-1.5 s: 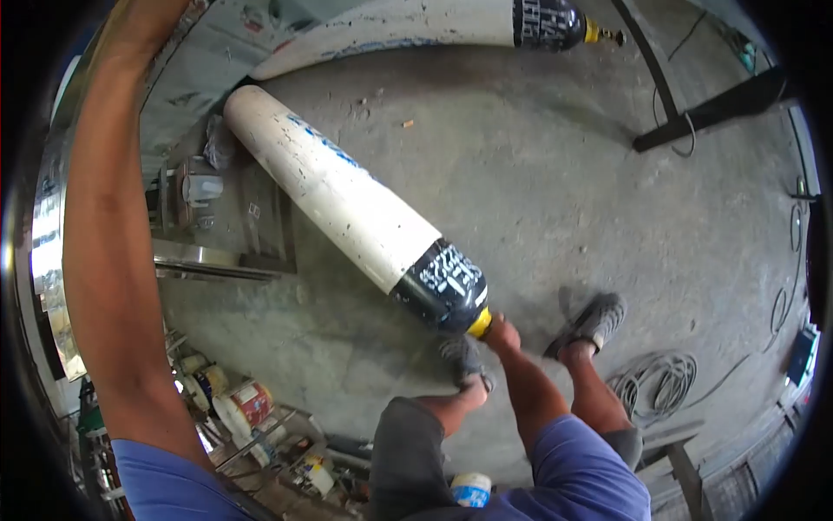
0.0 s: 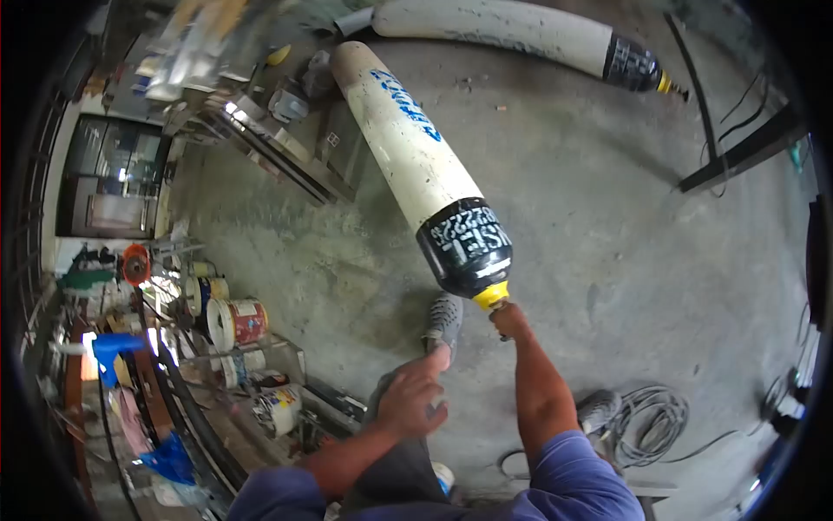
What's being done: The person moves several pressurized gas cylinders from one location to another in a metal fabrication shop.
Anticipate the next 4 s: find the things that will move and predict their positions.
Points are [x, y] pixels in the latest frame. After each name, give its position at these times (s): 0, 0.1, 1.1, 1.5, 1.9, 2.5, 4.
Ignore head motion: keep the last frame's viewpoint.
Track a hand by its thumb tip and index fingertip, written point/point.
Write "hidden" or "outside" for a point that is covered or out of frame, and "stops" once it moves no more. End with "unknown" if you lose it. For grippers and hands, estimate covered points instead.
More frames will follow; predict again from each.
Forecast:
white gas cylinder with black top and yellow neck: [423, 176] [422, 172] [530, 356] hidden hidden hidden hidden

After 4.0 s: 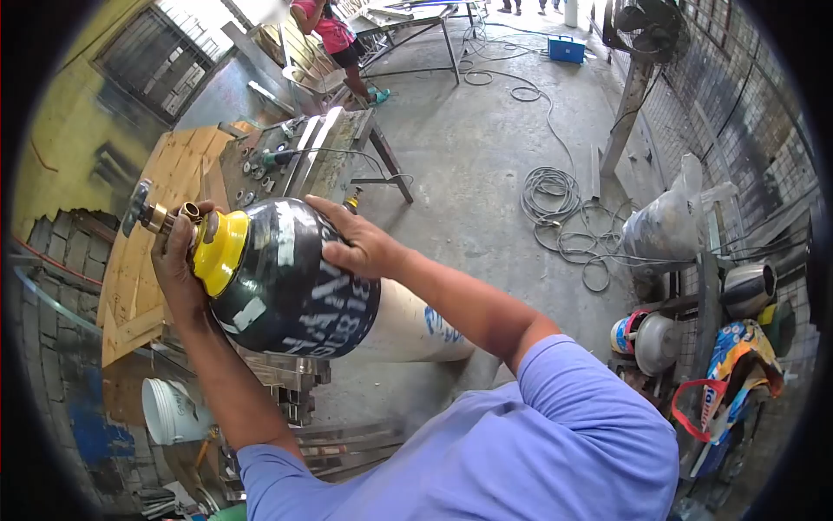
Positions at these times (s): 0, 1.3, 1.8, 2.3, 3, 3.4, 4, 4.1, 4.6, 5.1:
white gas cylinder with black top and yellow neck: [332, 289] [370, 126] [340, 121] [363, 96] [419, 67] [423, 38] [434, 25] [432, 19] [443, 12] [459, 7]
left hand: [179, 218]/[198, 210] [289, 38]/[313, 50] [283, 41]/[293, 51] [290, 30]/[312, 27] outside outside outside outside outside outside
right hand: [322, 256]/[319, 199] [412, 143]/[431, 117] [387, 162]/[412, 112] [387, 166]/[418, 125] [428, 118]/[451, 92] [480, 94]/[502, 101] [450, 61]/[465, 57] [449, 58]/[466, 53] [465, 56]/[487, 53] [476, 46]/[493, 45]

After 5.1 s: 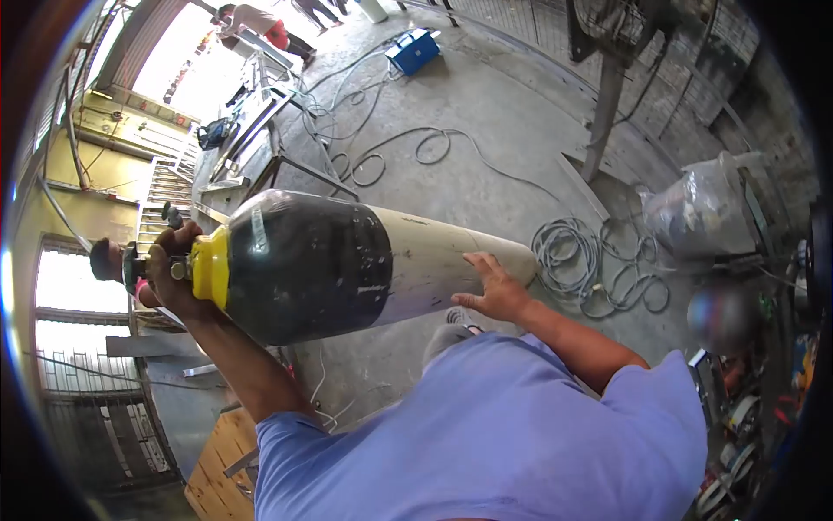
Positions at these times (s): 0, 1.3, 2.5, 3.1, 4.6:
white gas cylinder with black top and yellow neck: [358, 264] [302, 130] [267, 97] [271, 69] [274, 41]
left hand: [151, 254]/[170, 231] [165, 133]/[189, 117] [184, 91]/[198, 83] [200, 63]/[211, 54] [227, 26]/[232, 27]
right hand: [455, 300]/[466, 253] [366, 168]/[387, 140] [293, 126]/[309, 100] [292, 91]/[305, 72] [285, 49]/[296, 39]

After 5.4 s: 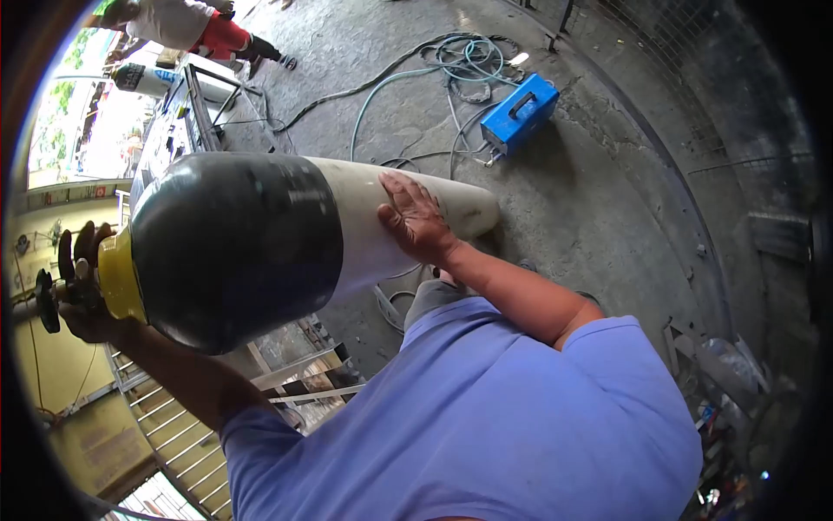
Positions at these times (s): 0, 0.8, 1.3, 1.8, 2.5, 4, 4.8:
white gas cylinder with black top and yellow neck: [299, 234] [323, 198] [299, 144] [228, 110] [212, 52] outside outside
left hand: [60, 307]/[72, 236] [104, 357]/[123, 323] [86, 303]/[105, 281] [86, 153]/[100, 142] [98, 95]/[109, 82] outside outside
right hand: [381, 216]/[385, 176] [344, 137]/[351, 140] [342, 137]/[334, 117] [275, 94]/[278, 92] [247, 61]/[254, 42] outside outside

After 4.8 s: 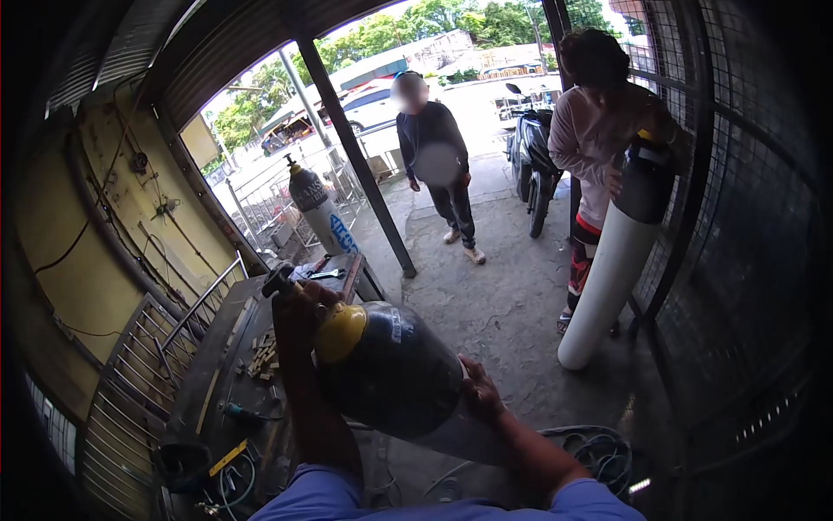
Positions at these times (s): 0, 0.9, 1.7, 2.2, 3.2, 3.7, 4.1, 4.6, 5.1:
white gas cylinder with black top and yellow neck: [410, 380] [422, 281] [431, 249] [422, 214] [441, 174] [444, 167] [460, 148] [457, 152] [469, 155]
left hand: [312, 283]/[323, 290] [348, 212]/[378, 212] [359, 182]/[364, 193] [372, 172]/[382, 177] [415, 129]/[417, 135] [427, 120]/[427, 120] [444, 118]/[448, 119] [445, 114]/[445, 117] [461, 108]/[458, 115]
right hand: [465, 378]/[462, 357] [468, 338]/[487, 322] [458, 272]/[462, 256] [454, 257]/[464, 239] [463, 193]/[470, 187] [470, 167]/[466, 170] [479, 167]/[483, 162] [481, 154]/[475, 158] [500, 156]/[497, 159]

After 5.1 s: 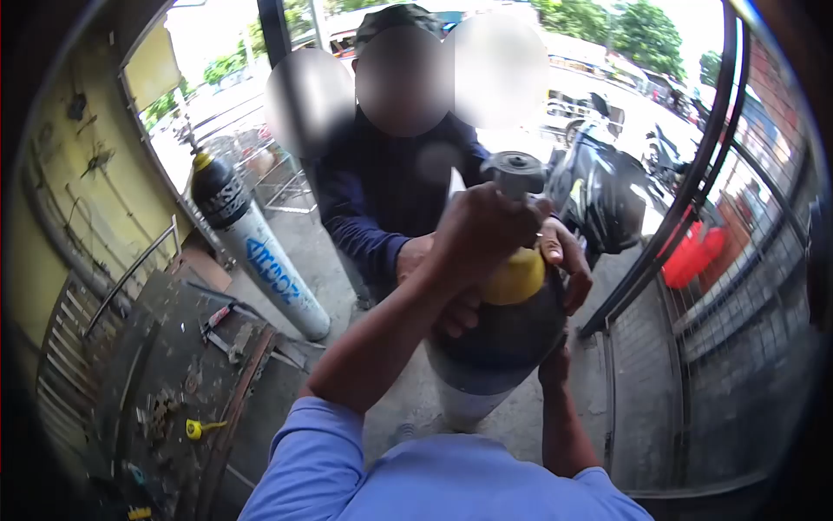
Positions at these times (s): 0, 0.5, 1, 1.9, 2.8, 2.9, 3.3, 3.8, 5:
white gas cylinder with black top and yellow neck: [492, 339] [529, 352] [546, 342] [497, 354] [538, 339] [540, 338] stops
left hand: [543, 210]/[520, 226] [521, 226]/[506, 234] [527, 261]/[492, 226] [544, 255]/[502, 211] [536, 266]/[495, 220] [535, 266]/[492, 220] [527, 261]/[486, 221] [535, 262]/[488, 215] [538, 268]/[484, 202]
right hand: [563, 329]/[551, 312] [518, 386]/[513, 385] [542, 464]/[546, 475] [539, 453]/[545, 458] [552, 454]/[552, 462] [552, 456]/[553, 464] [548, 455]/[548, 464] [567, 457]/[565, 465] unknown

